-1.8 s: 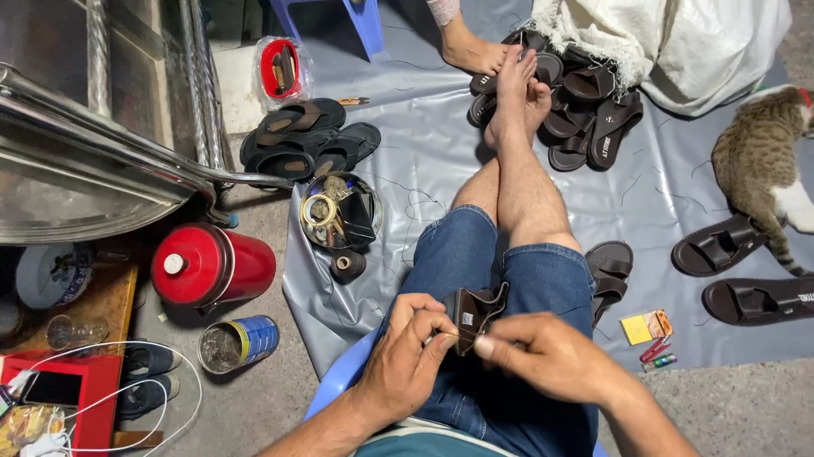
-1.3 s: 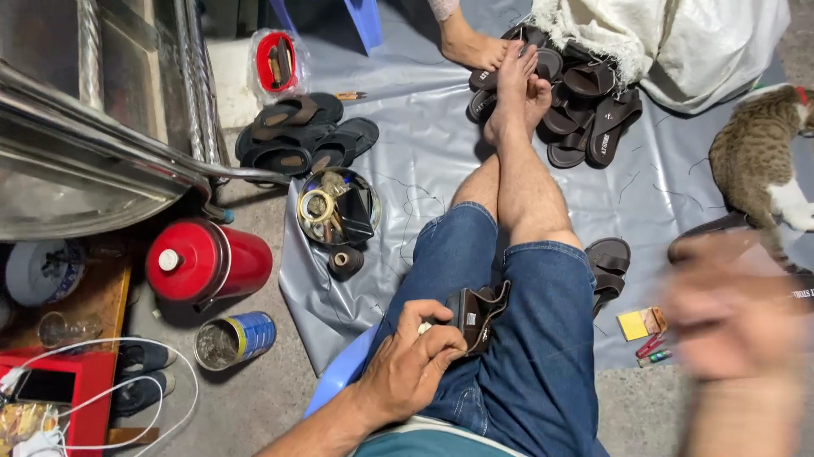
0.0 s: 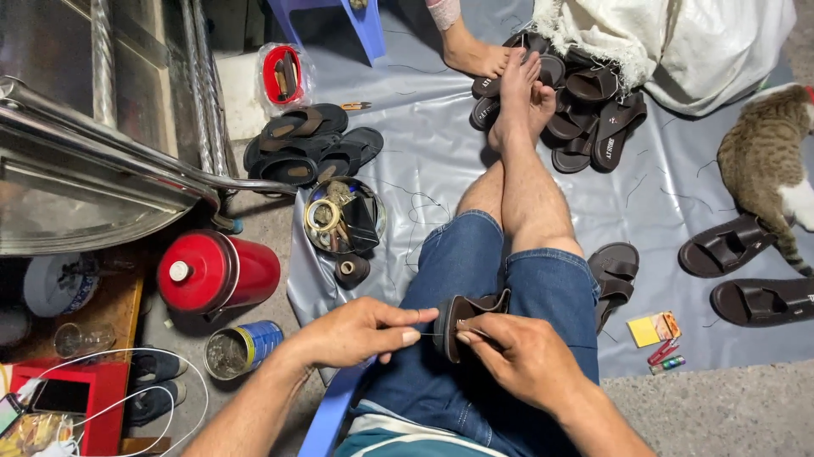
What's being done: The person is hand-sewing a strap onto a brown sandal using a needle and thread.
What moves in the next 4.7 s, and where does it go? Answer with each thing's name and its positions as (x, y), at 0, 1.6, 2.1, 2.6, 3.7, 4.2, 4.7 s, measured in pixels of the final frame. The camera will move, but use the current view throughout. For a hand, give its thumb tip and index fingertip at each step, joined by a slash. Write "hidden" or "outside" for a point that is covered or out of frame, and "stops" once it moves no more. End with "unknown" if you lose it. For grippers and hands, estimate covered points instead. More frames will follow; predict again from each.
sewing needle with thread: (440, 334) (461, 340) (468, 331) (459, 328) (477, 326) (476, 330) (475, 334)
left hand: (414, 338)/(439, 317) (450, 342)/(455, 302) (445, 344)/(446, 310) (441, 334)/(448, 324) (469, 327)/(471, 320) (458, 354)/(462, 346) (431, 341)/(439, 325)
right hand: (548, 58)/(533, 50) (535, 84)/(529, 58) (532, 76)/(530, 60) (526, 52)/(533, 55) (530, 52)/(536, 54) (544, 69)/(536, 56) (540, 77)/(535, 60)

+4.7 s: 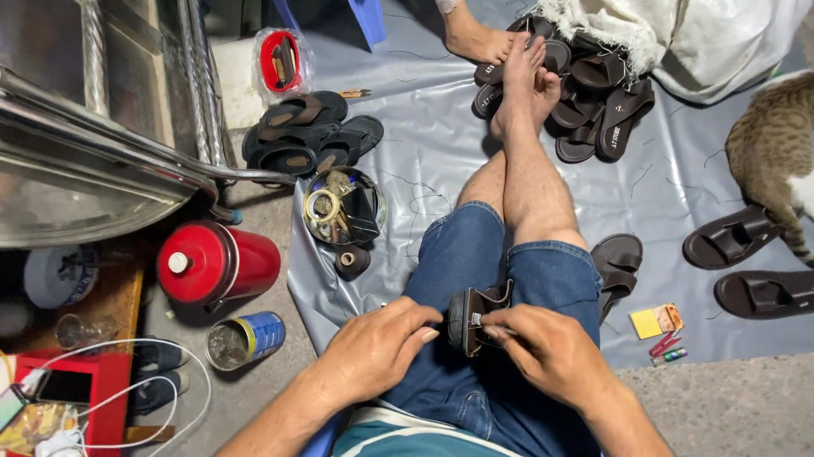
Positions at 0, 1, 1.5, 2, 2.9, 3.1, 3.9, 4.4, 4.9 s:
brown slide sandal: (476, 319) (478, 318) (555, 292) (474, 292) (478, 292) (479, 291) (487, 291) (493, 293) (487, 295)
sewing needle with thread: (476, 328) (491, 314) hidden hidden (455, 323) (456, 325) (473, 328) (452, 334) (449, 325)
left hand: (432, 337)/(440, 321) (458, 344)/(469, 277) (561, 322)/(558, 259) (438, 339)/(439, 282) (453, 340)/(451, 292) (449, 341)/(450, 293) (452, 341)/(453, 305) (416, 344)/(419, 334) (422, 329)/(419, 309)
right hand: (546, 65)/(540, 47) (541, 70)/(540, 49) (506, 55)/(512, 58) (543, 73)/(543, 48) (572, 62)/(548, 38) (543, 38)/(546, 41) (551, 48)/(536, 37) (558, 74)/(543, 43) (564, 69)/(546, 40)

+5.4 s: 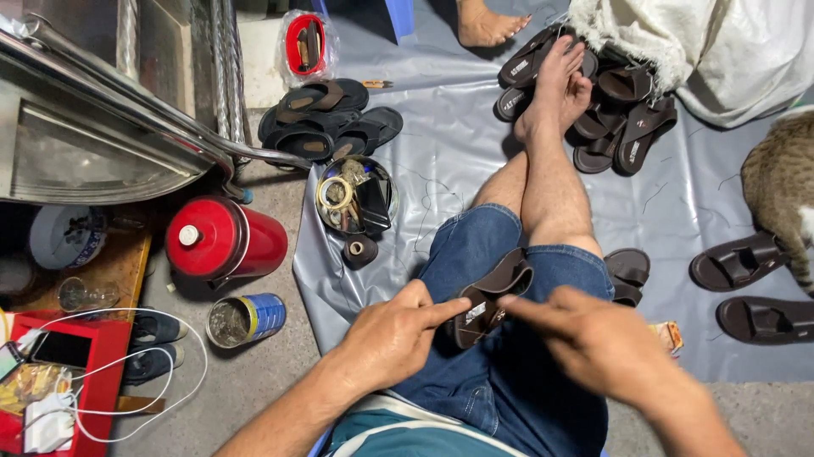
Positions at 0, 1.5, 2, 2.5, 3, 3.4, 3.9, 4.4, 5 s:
sewing needle with thread: (493, 315) hidden (462, 312) (463, 319) (465, 325) (458, 327) (475, 333) (447, 347) (473, 337)
left hand: (431, 328)/(470, 303) (439, 344)/(444, 317) (406, 366)/(419, 351) (401, 293)/(418, 293) (458, 335)/(468, 293) (456, 335)/(465, 295) (465, 344)/(473, 308) (422, 359)/(429, 355) (439, 341)/(467, 316)
right hand: (579, 42)/(582, 47) (581, 82)/(580, 57) (591, 49)/(581, 44) (598, 69)/(576, 48) (591, 57)/(577, 47) (596, 75)/(578, 48) (582, 76)/(578, 52) (601, 71)/(578, 46) (600, 75)/(580, 47)

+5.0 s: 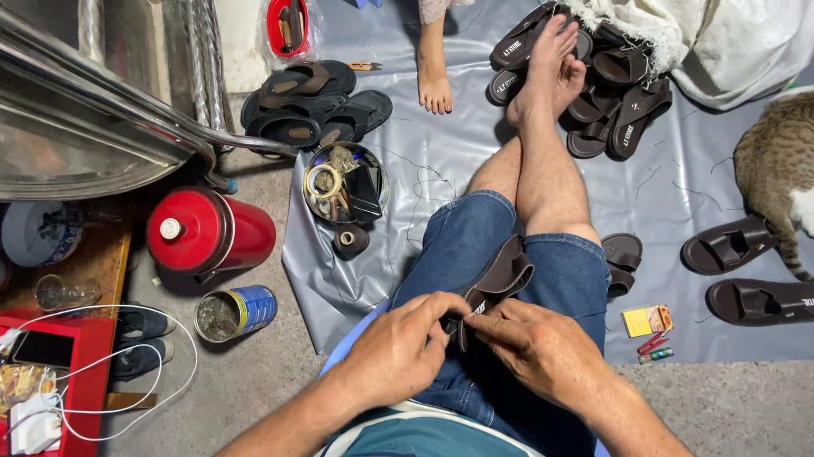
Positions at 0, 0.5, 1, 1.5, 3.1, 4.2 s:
brown slide sandal: (496, 284) (501, 286) (500, 292) (497, 285) (494, 286) (492, 323)
sewing needle with thread: (470, 328) (490, 319) (483, 334) (478, 319) hidden hidden
left hand: (436, 339)/(464, 312) (476, 335)/(482, 326) (468, 333)/(474, 328) (461, 345)/(465, 346) (337, 369)/(392, 400) (345, 223)/(291, 132)
right hand: (598, 55)/(577, 25) (595, 48)/(579, 25) (589, 41)/(579, 26) (581, 55)/(578, 30) (579, 58)/(582, 35) (643, 167)/(663, 34)

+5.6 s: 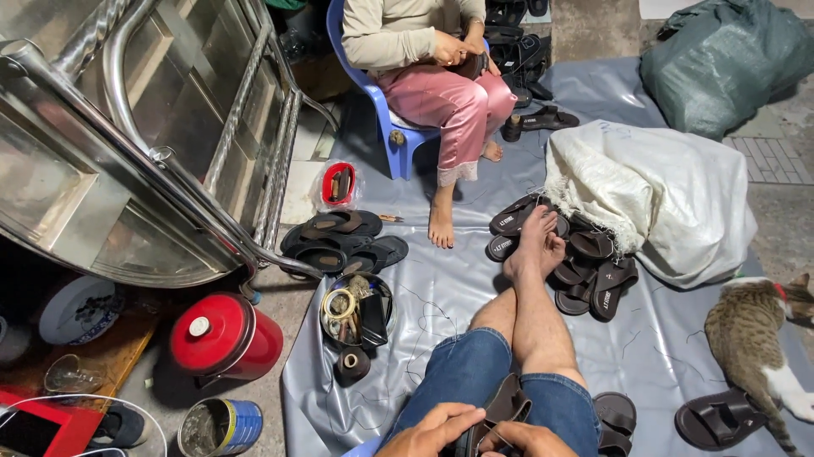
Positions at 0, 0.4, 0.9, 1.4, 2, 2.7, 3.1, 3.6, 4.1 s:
sewing needle with thread: hidden hidden (541, 380) (528, 400) (511, 413) hidden hidden hidden hidden
left hand: outside/(483, 411) outside/(478, 401) outside/(468, 379) outside/(468, 392) outside/(468, 392) outside/(473, 408) stops
right hand: (558, 235)/(557, 220) (563, 219)/(555, 212) (560, 226)/(557, 217) (562, 225)/(557, 216) (555, 231)/(555, 218) (557, 232)/(556, 219) (558, 214)/(553, 213) (558, 231)/(557, 220) (562, 223)/(555, 215)

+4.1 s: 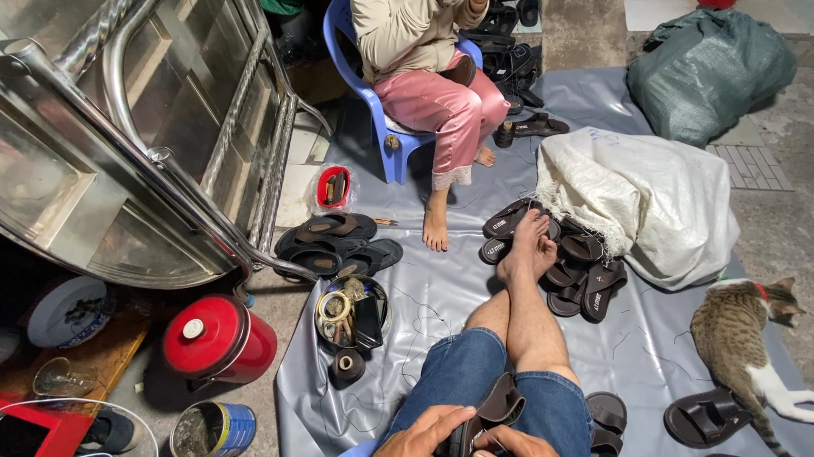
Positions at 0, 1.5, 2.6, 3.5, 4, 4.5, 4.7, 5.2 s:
brown slide sandal: (491, 411) (493, 402) (495, 391) (493, 404) (488, 409) (494, 406) (490, 395) (488, 411)
left hand: outside/(471, 408) outside/(466, 411) outside/(468, 420) outside outside/(439, 445) outside/(459, 438) outside/(468, 426) outside/(470, 424)
right hand: (553, 226)/(546, 218) (562, 226)/(546, 214) (564, 238)/(552, 217) (558, 242)/(550, 219) (548, 237)/(546, 220) stops

